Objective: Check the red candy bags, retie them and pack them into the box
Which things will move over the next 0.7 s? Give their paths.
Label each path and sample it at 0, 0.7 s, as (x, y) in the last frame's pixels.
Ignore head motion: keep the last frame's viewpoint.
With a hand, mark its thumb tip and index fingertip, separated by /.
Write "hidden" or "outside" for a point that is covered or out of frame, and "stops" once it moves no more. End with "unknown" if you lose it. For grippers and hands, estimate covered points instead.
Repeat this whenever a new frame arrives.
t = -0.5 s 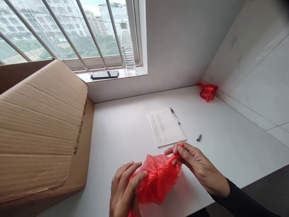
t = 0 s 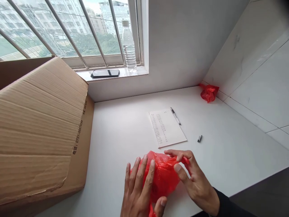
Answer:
red plastic candy bag: (160, 176) (153, 171)
left hand: (162, 194)/(154, 163) (155, 179)/(158, 162)
right hand: (178, 164)/(176, 162) (164, 179)/(155, 161)

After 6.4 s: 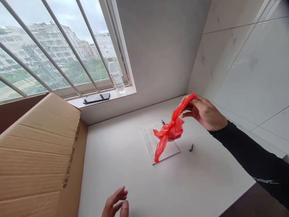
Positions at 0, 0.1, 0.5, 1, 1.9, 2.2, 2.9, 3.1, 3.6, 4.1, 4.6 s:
red plastic candy bag: (172, 130) (155, 157) (149, 184) (147, 189) (143, 198) (144, 198) (143, 193) (145, 191) (140, 199) (138, 207) (134, 204)
right hand: (187, 99)/(183, 105) (175, 118)/(172, 127) (156, 170)/(154, 146) (154, 176)/(154, 168) (150, 186)/(152, 189) (147, 191)/(149, 194) (161, 172)/(162, 177) (167, 165)/(165, 165) (174, 177)/(172, 170) (158, 206)/(160, 216) (149, 208)/(146, 214)

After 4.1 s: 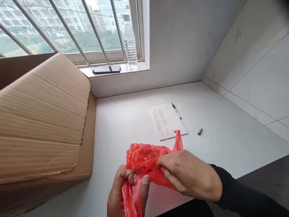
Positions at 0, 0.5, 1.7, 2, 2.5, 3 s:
red plastic candy bag: (147, 166) (144, 163) (145, 169) (146, 168) (149, 168) (146, 172)
right hand: (166, 167)/(167, 175) (156, 169)/(153, 173) (162, 159)/(158, 162) (164, 157)/(163, 162) (164, 158)/(164, 163) unknown

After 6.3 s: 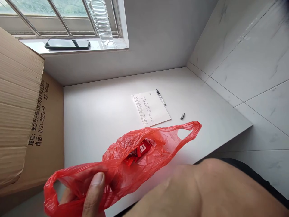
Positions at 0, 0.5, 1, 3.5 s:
red plastic candy bag: hidden (121, 164) (126, 159) (132, 170)

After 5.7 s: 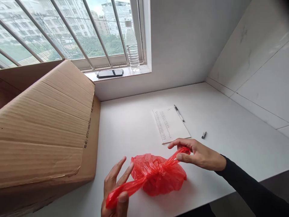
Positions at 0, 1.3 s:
red plastic candy bag: (157, 175) (157, 162)
left hand: (131, 187)/(136, 164) (160, 175)/(160, 158)
right hand: (175, 157)/(170, 152) (165, 175)/(157, 157)

